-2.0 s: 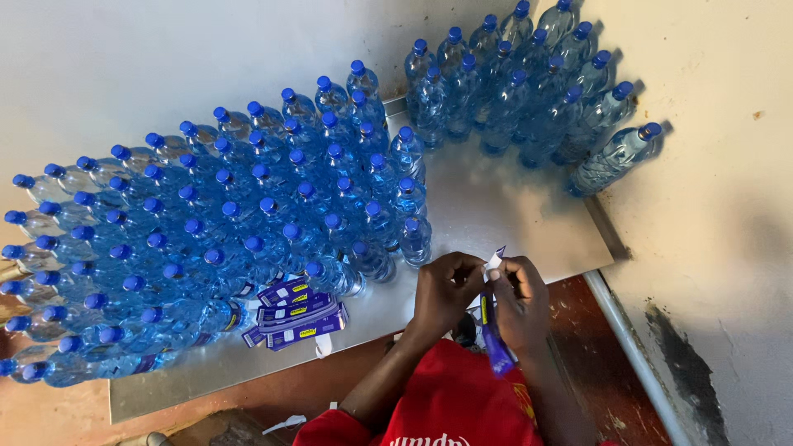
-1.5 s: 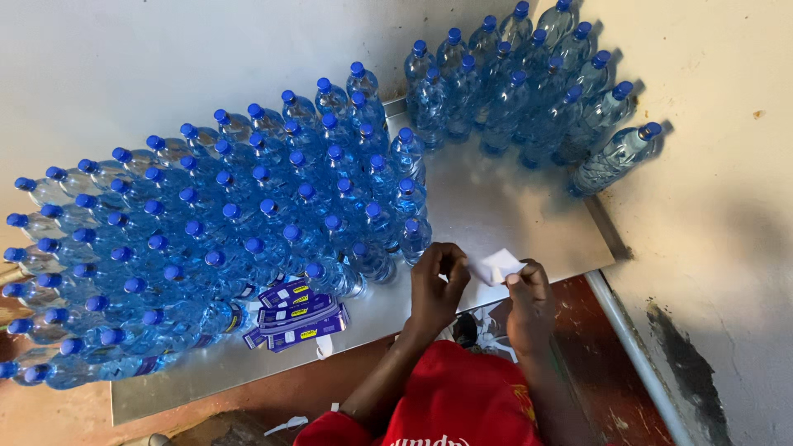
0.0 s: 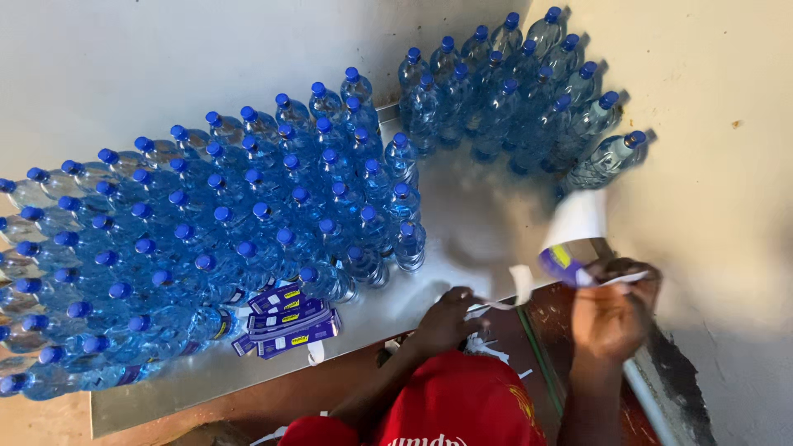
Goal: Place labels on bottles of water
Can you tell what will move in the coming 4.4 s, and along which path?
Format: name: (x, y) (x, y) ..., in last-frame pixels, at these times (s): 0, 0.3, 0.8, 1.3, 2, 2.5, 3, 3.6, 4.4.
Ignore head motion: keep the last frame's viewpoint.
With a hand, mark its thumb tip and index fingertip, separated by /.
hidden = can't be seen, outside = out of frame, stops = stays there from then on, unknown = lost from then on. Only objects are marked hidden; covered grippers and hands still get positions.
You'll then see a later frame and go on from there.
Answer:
purple bottle label: (570, 242) (500, 303) (514, 313) (484, 288) (499, 303) (507, 295) (556, 278) (605, 293) (508, 270)
white backing paper strip: (514, 287) (494, 251) stops
left hand: (489, 326)/(487, 306) (481, 270)/(483, 273) (451, 268)/(460, 261) (456, 281)/(447, 280) (501, 304)/(500, 297) (518, 311)/(507, 289) (426, 249)/(430, 257) (538, 292)/(566, 290) (509, 274)/(496, 249)
right hand: (618, 294)/(636, 277) (533, 311)/(545, 293) (562, 318)/(581, 283) (504, 299)/(503, 284) (511, 308)/(506, 300) (529, 307)/(521, 297) (622, 298)/(636, 290) (633, 332)/(651, 310) (579, 328)/(584, 287)

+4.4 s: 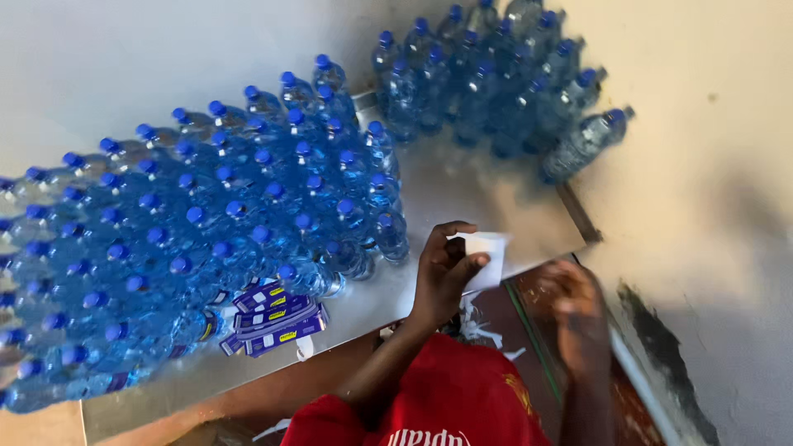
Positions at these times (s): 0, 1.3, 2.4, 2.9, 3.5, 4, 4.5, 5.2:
purple bottle label: (484, 258) (499, 291) (524, 266) (572, 278) (546, 281) (548, 258) (675, 310) (546, 271)
clear water bottle with blue cap: (580, 147) (580, 147) (580, 147) (580, 147) (580, 147) (580, 147) (585, 143) (497, 222)
left hand: (484, 262)/(472, 237) (497, 278)/(501, 279) (453, 260)/(456, 255) (487, 252)/(471, 210) (534, 269)/(530, 247) (509, 248)/(516, 221) (601, 178)/(567, 125) (517, 225)/(491, 217)
right hand: (559, 310)/(564, 269) (512, 294)/(508, 299) (535, 293)/(531, 292) (604, 301)/(606, 298) (518, 289)/(513, 283) (595, 273)/(609, 265) (693, 332)/(699, 307) (550, 260)/(559, 249)

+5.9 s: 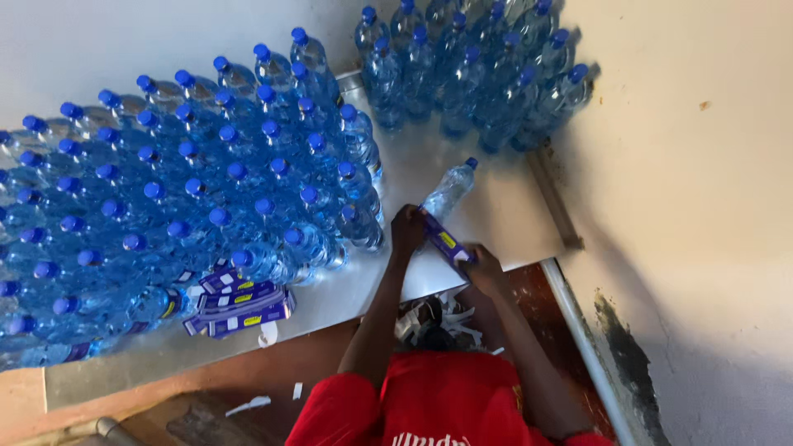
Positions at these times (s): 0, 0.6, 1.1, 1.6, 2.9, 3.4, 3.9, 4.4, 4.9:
purple bottle label: (446, 240) (461, 249) (467, 249) (468, 251) (466, 251) (455, 262) (443, 266) (431, 271) (409, 296)
clear water bottle with blue cap: (446, 198) (477, 220) (477, 220) (477, 220) (479, 218) (467, 230) (457, 233) (446, 238) (423, 257)
left hand: (431, 202)/(429, 208) (442, 224)/(439, 230) (454, 218)/(450, 225) (453, 221)/(451, 228) (450, 223)/(448, 235) (451, 267)/(450, 271) (437, 252)/(444, 263) (416, 251)/(417, 263) (412, 254)/(412, 261)
right hand: (446, 264)/(456, 249) (503, 259)/(499, 258) (501, 263)/(507, 251) (516, 263)/(513, 254) (497, 256)/(499, 255) (470, 260)/(469, 263) (482, 272)/(453, 255) (434, 223)/(449, 234) (409, 268)/(419, 238)

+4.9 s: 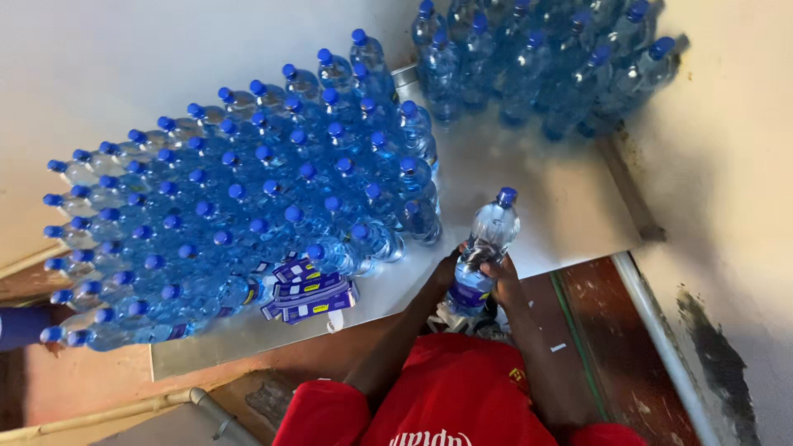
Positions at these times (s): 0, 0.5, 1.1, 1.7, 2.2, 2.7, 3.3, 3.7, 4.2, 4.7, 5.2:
clear water bottle with blue cap: (484, 250) (431, 278) (402, 266) (414, 263) (414, 258) (420, 252) stops
purple bottle label: hidden hidden hidden (303, 272) (302, 270) (304, 269) (365, 290) (432, 273) (484, 263) (494, 270) (482, 282)
left hand: (471, 247)/(470, 253) (389, 252)/(409, 271) (371, 260)/(331, 254) (348, 275)/(331, 267) (332, 258)/(331, 247) (314, 269)/(313, 259) (354, 275)/(338, 258) (418, 251)/(428, 254) (477, 255)/(470, 236) (473, 243)/(479, 251) (477, 259)/(489, 270)
right hand: (469, 261)/(478, 231) (407, 299)/(429, 260) (388, 275)/(413, 241) (409, 269)/(441, 238) (417, 283)/(448, 245) (446, 290)/(462, 275) (372, 272)/(373, 262) (463, 271)/(459, 273) (507, 255)/(505, 259) (523, 260)/(523, 259) (512, 267)/(511, 262)

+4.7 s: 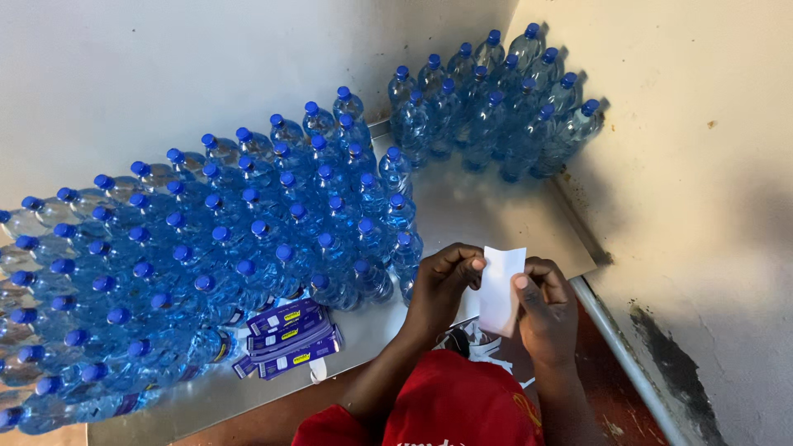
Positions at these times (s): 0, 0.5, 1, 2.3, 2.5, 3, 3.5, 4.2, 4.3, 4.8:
purple bottle label: (501, 290) (493, 302) (449, 253) (518, 301) (513, 287) (518, 277) (601, 285) (544, 320) (554, 316) (540, 297)
left hand: (483, 266)/(487, 273) (493, 277)/(500, 289) (392, 237)/(402, 234) (524, 285)/(525, 287) (509, 279)/(510, 276) (521, 277)/(518, 262) (488, 311)/(483, 310) (553, 303)/(549, 304) (548, 301)/(545, 302) (549, 304)/(550, 310)
right hand: (523, 280)/(521, 281) (514, 288)/(510, 285) (490, 315)/(496, 295) (529, 303)/(528, 306) (521, 304)/(518, 304) (527, 287)/(527, 286) (668, 297)/(678, 292) (564, 307)/(560, 308) (571, 305)/(567, 305) (558, 309)/(547, 288)

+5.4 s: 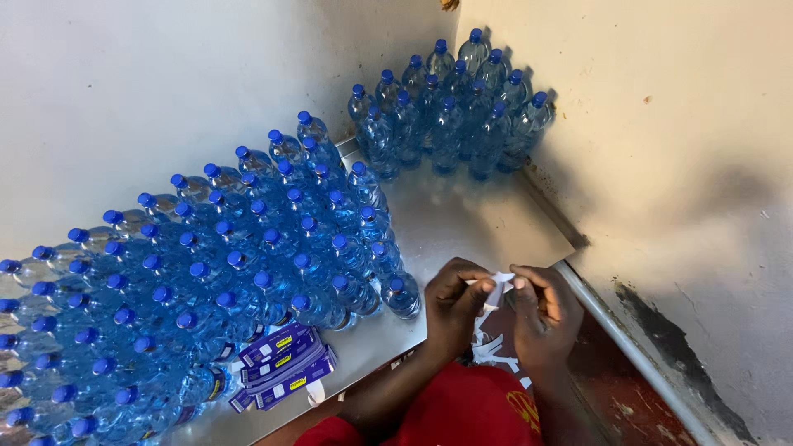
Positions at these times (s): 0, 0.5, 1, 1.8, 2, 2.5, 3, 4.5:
purple bottle label: (498, 287) (418, 239) (459, 256) (527, 271) (513, 242) (540, 270) (540, 310) (475, 263)
clear water bottle with blue cap: (489, 144) (489, 144) (489, 144) (489, 144) (489, 144) (489, 144) (480, 181) (461, 235)
left hand: (490, 287)/(493, 286) (365, 232)/(382, 237) (435, 239)/(450, 251) (519, 319)/(521, 289) (514, 279)/(504, 251) (514, 187)/(473, 170) (497, 178)/(471, 170) (456, 258)/(456, 269)
right hand: (522, 284)/(514, 276) (525, 304)/(521, 300) (441, 270)/(444, 283) (546, 267)/(550, 254) (533, 259)/(521, 259) (582, 280)/(594, 286) (576, 317)/(583, 320) (493, 247)/(493, 254)

